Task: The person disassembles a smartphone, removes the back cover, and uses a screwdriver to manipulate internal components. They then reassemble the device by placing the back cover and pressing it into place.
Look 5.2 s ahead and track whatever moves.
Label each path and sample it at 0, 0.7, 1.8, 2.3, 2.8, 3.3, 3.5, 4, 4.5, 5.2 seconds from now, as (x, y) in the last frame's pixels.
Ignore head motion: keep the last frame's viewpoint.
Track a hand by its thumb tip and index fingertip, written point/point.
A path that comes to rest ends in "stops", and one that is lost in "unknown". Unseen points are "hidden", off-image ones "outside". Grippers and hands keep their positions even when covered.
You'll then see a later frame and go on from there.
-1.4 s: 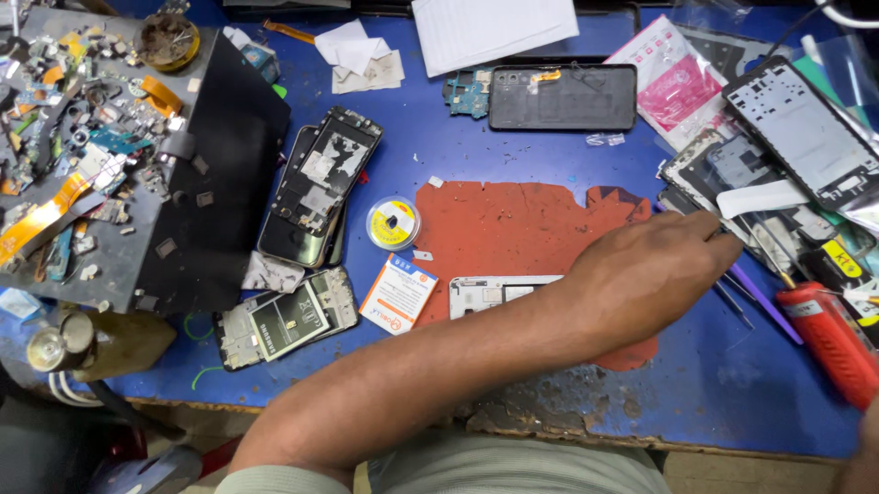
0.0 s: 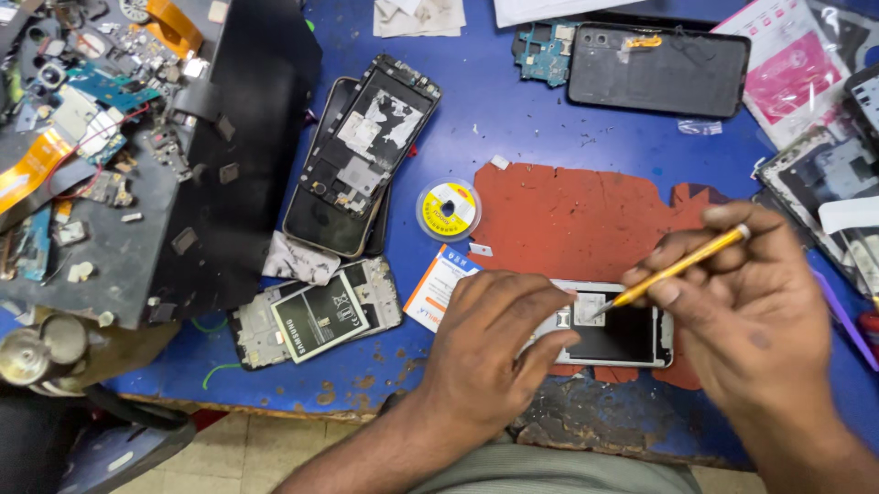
gold precision screwdriver: (676, 269) (660, 324) (639, 301) (610, 292) (616, 283) (606, 288) (623, 275) (593, 149) (703, 277) (681, 346)
white smartphone with open back: (593, 324) (587, 323) (592, 324) (589, 324) (585, 326) (579, 323) (584, 321) (616, 320) (625, 326) (625, 326)
left hand: (567, 338)/(561, 301) (560, 338)/(546, 327) (564, 368)/(552, 269) (565, 369)/(554, 273) (535, 373)/(533, 270) (526, 365)/(527, 273) (534, 359)/(537, 279) (550, 341)/(541, 275) (579, 326)/(575, 302) (571, 337)/(572, 327)
right hand: (667, 283)/(709, 226) (635, 340)/(706, 300) (615, 310)/(639, 286) (604, 307)/(637, 275) (591, 305)/(612, 276) (581, 300)/(603, 265) (596, 283)/(622, 255) (572, 164)/(602, 116) (671, 289)/(738, 244) (644, 342)/(719, 324)

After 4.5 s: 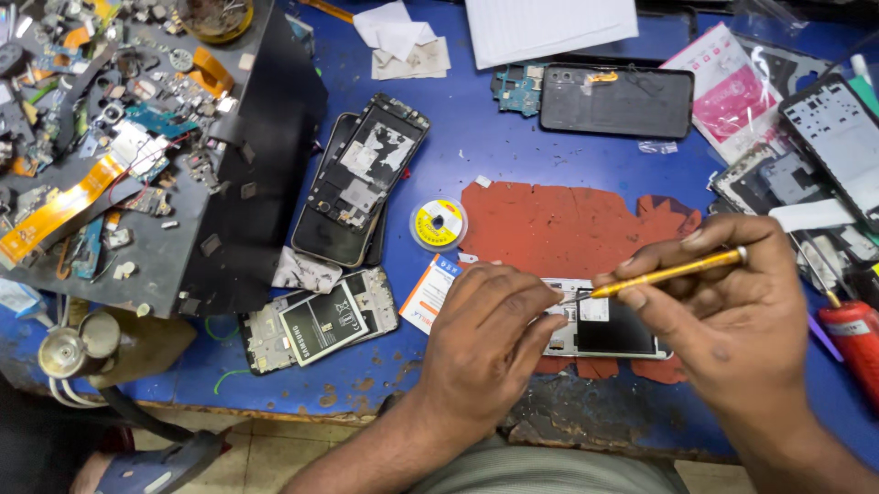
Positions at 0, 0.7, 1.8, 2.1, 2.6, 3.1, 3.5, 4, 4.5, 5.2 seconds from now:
gold precision screwdriver: (666, 273) (652, 336) (595, 357) (594, 358) (591, 360) (608, 276) (622, 210) (643, 286) (631, 333) (587, 286)
left hand: (558, 320)/(552, 296) (554, 334)/(553, 322) (540, 364)/(537, 289) (539, 362)/(537, 284) (538, 364)/(534, 289) (538, 363)/(535, 288) (537, 344)/(528, 290) (534, 335)/(530, 312) (536, 341)/(528, 332) (545, 361)/(539, 327)
right hand: (639, 286)/(692, 242) (621, 337)/(681, 313) (602, 389)/(619, 362) (594, 375)/(617, 360) (591, 386)/(603, 360) (590, 376)/(603, 357) (601, 221)/(638, 188) (620, 304)/(666, 256) (604, 346)/(656, 313) (565, 296)/(593, 268)

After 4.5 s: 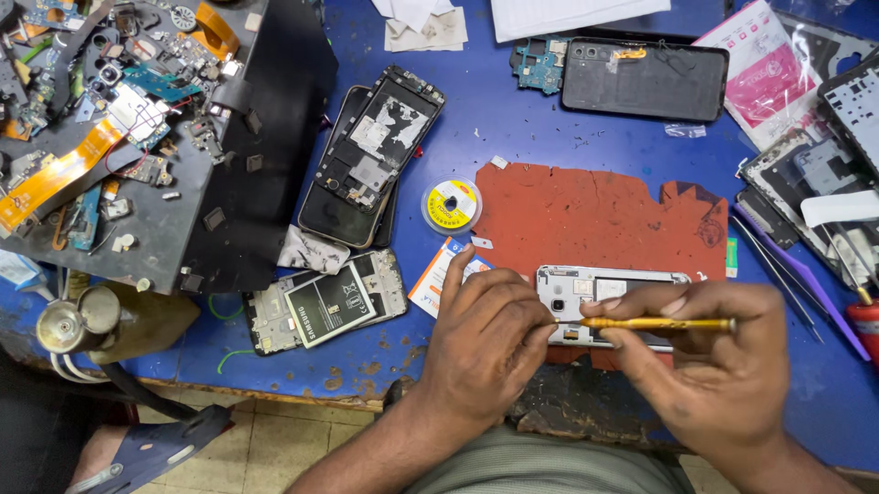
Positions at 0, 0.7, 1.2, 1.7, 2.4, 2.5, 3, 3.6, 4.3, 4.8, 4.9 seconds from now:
gold precision screwdriver: (652, 324) (607, 274) (595, 259) (580, 262) (608, 215) (641, 116) (653, 110) (649, 296) (652, 313) (626, 336) (599, 344)
left hand: (551, 330)/(544, 320) (560, 350)/(555, 315) (551, 359)/(566, 314) (555, 358)/(564, 313) (564, 356)/(565, 313) (570, 356)/(564, 313) (527, 308)/(525, 293) (546, 330)/(542, 317) (547, 333)/(542, 324) (559, 361)/(560, 285) (553, 355)/(557, 269)
right hand: (622, 337)/(682, 304) (582, 284)/(616, 255) (565, 276)/(589, 240) (565, 287)/(573, 250) (580, 242)/(591, 202) (610, 139)/(644, 92) (629, 137)/(678, 89) (629, 314)/(679, 278) (628, 327)/(684, 299) (599, 350)/(632, 325) (594, 356)/(614, 343)

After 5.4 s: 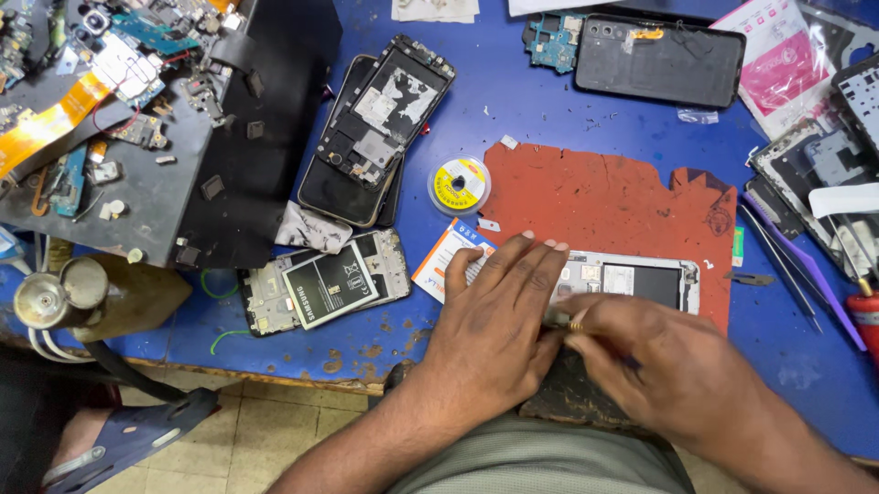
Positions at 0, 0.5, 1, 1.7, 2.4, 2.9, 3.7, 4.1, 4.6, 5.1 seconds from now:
gold precision screwdriver: (577, 325) hidden hidden (680, 197) (687, 212) (696, 332) (782, 309) (737, 285) (688, 287) (686, 274)
white smartphone with open back: (618, 290) (623, 289) (621, 291) (619, 295) (622, 295) (626, 292) (620, 298) (615, 301) (602, 309) (600, 307)
left hand: (550, 337)/(555, 248) (547, 332)/(548, 239) (542, 345)/(546, 244) (559, 339)/(550, 242) (544, 298)/(540, 255) (594, 333)/(591, 323) (604, 339)/(630, 252) (592, 353)/(614, 264) (578, 361)/(604, 261) (577, 362)/(595, 251)
right hand: (572, 349)/(606, 320) (575, 358)/(592, 346) (563, 353)/(567, 323) (648, 220)/(701, 171) (661, 232)/(725, 191) (667, 349)/(737, 325) (738, 312)/(814, 290) (696, 289)/(764, 270) (655, 293)/(697, 272) (641, 294)/(665, 276)

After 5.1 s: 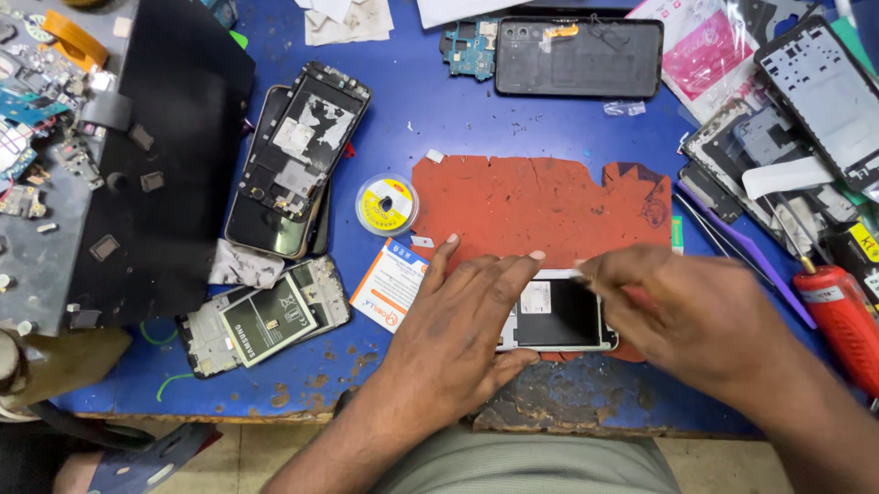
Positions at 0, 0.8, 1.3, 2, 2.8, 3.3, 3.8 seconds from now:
gold precision screwdriver: (627, 268) (622, 248) (531, 119) (626, 282) (624, 288) (620, 297) (725, 294)
left hand: (532, 365)/(531, 255) (538, 363)/(535, 256) (459, 271)/(449, 238) (521, 313)/(512, 300) (517, 318)/(512, 309) (513, 318)/(508, 306) (519, 328)/(518, 314)
right hand: (591, 290)/(612, 269) (596, 263)/(616, 229) (513, 134)/(534, 90) (603, 300)/(658, 262) (600, 305)/(656, 269) (595, 311)/(656, 282) (681, 289)/(744, 273)

